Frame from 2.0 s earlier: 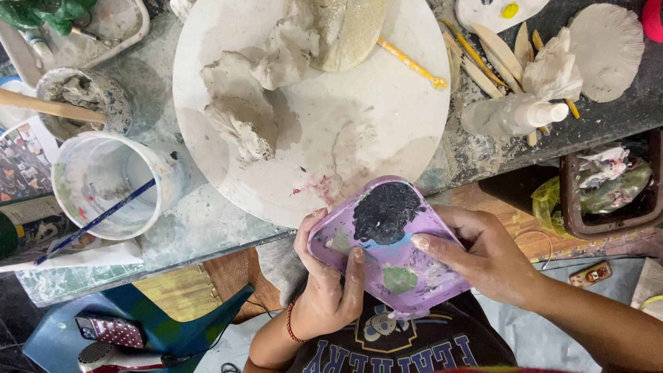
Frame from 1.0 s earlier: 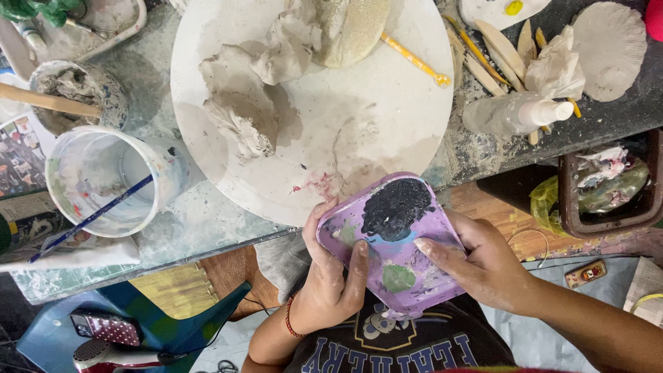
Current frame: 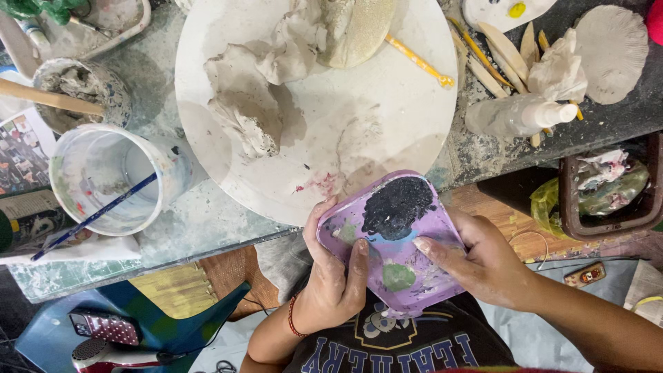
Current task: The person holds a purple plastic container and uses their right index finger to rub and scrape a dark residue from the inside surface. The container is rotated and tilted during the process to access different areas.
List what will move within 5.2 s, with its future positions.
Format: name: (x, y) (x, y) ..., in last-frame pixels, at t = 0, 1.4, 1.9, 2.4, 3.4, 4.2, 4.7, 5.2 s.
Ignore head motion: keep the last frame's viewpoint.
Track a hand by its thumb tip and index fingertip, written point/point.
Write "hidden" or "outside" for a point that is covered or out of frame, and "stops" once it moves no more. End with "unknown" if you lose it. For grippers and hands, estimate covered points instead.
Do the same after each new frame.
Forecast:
left hand: (360, 247)/(324, 208) (359, 249)/(324, 206) (361, 255)/(333, 220) (357, 258)/(335, 231) (359, 256)/(336, 233) (368, 232)/(343, 166) (372, 218)/(361, 141) (373, 202)/(369, 126)
right hand: (423, 245)/(413, 225) (422, 247)/(409, 234) (426, 250)/(413, 235) (427, 249)/(409, 235) (429, 245)/(413, 243) (433, 237)/(428, 211) (441, 239)/(420, 222) (433, 243)/(422, 211)

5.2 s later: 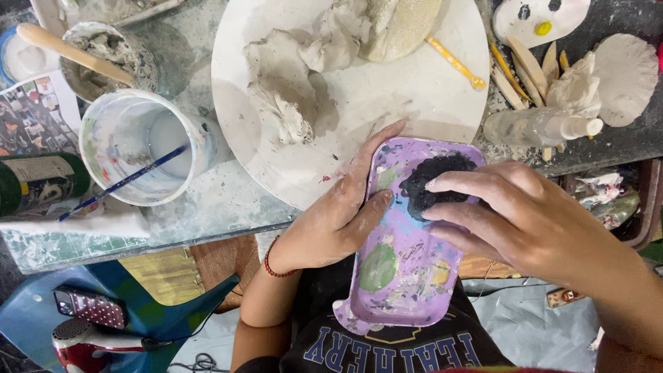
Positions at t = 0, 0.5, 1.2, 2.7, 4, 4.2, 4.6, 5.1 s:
purple paint-stained plastic tray: (414, 231) (412, 227) (417, 225) (420, 224) (432, 215) stops
right hand: (442, 244)/(435, 212) (441, 238)/(429, 210) (433, 243)/(436, 213) (440, 235)/(443, 213) (453, 221)/(448, 203) (451, 219)/(447, 201) (448, 215)/(446, 202) (445, 214)/(444, 201)

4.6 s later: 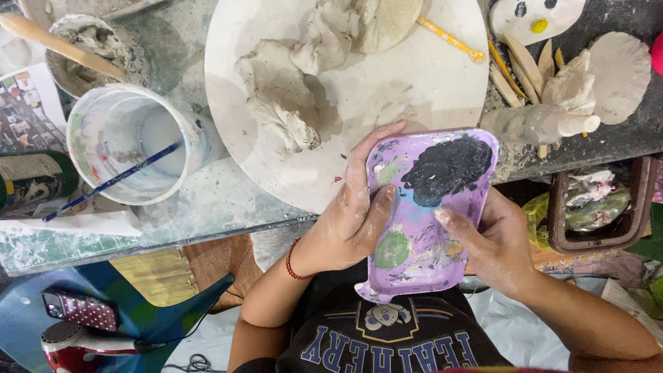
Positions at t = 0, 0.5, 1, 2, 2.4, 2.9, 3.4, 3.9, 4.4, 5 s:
left hand: (387, 192)/(387, 127) (389, 191)/(381, 130) (393, 193)/(391, 136) (391, 190)/(387, 135) (390, 192)/(388, 128) (390, 191)/(387, 131) (388, 193)/(384, 136) (389, 191)/(379, 145) (385, 194)/(378, 140) (388, 196)/(382, 140)
right hand: (444, 213)/(442, 200) (442, 212)/(441, 199) (447, 224)/(442, 206) (440, 225)/(439, 203) (434, 218)/(436, 194) (431, 214)/(433, 189) (431, 218)/(435, 191) (427, 214)/(430, 185) (432, 217)/(435, 192) (435, 224)/(437, 196)

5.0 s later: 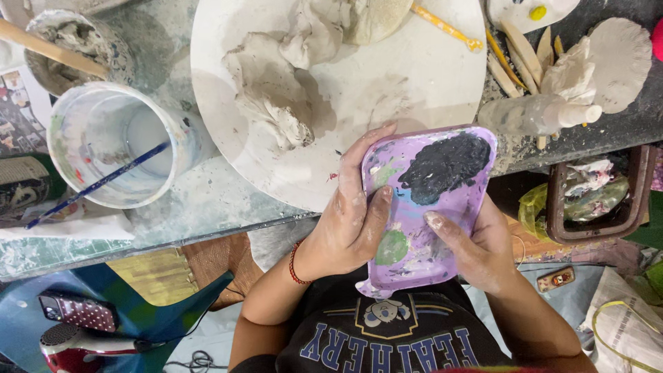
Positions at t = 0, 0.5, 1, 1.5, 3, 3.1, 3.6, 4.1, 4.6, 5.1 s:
purple paint-stained plastic tray: (424, 208) (422, 205) (424, 206) (424, 209) (426, 214) (427, 215) (426, 215) (429, 215) (426, 181) (429, 178)
left hand: (385, 192)/(378, 135) (385, 191)/(377, 137) (387, 188)/(381, 128) (390, 191)/(390, 125) (396, 192)/(402, 123) (393, 190)/(402, 121) (392, 192)/(399, 127) (396, 194)/(403, 127) (390, 180)/(364, 142) (395, 184)/(373, 157)
right hand: (433, 219)/(435, 190) (429, 211)/(432, 181) (450, 209)/(471, 164) (434, 208)/(441, 199) (432, 226)/(443, 188) (434, 230)/(442, 191) (441, 211)/(434, 193) (433, 215)/(443, 196) (423, 186)/(441, 177) (426, 188)/(441, 182)

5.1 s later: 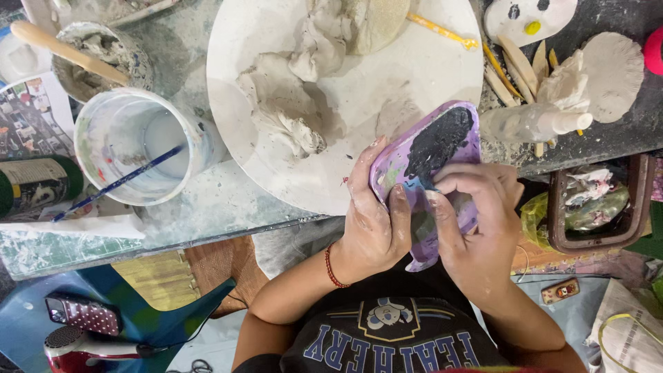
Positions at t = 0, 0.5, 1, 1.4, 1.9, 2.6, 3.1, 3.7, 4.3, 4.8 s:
purple paint-stained plastic tray: (431, 183) (434, 196) (436, 215) (434, 218) (433, 220) (433, 222) (438, 220) stops
left hand: (397, 189)/(376, 162) (398, 190)/(385, 134) (412, 189)/(407, 135) (415, 184)/(413, 134) (414, 184)/(414, 135) (415, 186)/(415, 137) (412, 182)/(411, 132) (415, 181)/(411, 132) (410, 180)/(404, 131) (409, 177)/(415, 127)
right hand: (428, 193)/(442, 187) (443, 192)/(457, 176) (436, 200)/(443, 186) (439, 188)/(452, 180) (435, 205)/(441, 185) (428, 210)/(445, 188) (437, 198)/(445, 186) (433, 211)/(441, 198) (470, 215)/(487, 198) (638, 237)/(644, 233)

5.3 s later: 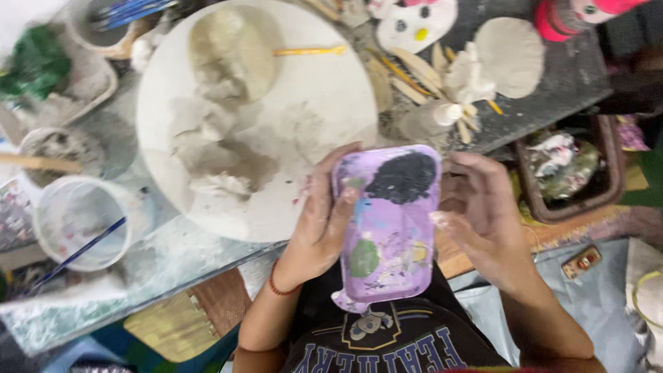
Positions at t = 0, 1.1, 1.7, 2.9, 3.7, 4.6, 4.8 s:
purple paint-stained plastic tray: (387, 223) (398, 222) (394, 217) (394, 215) (394, 209) (389, 218) (388, 219)
right hand: (434, 217)/(454, 158) (411, 232)/(415, 193) (397, 227)/(407, 187) (393, 223)/(405, 185) (386, 215)/(400, 171) (406, 218)/(409, 215) (390, 228)/(400, 219)

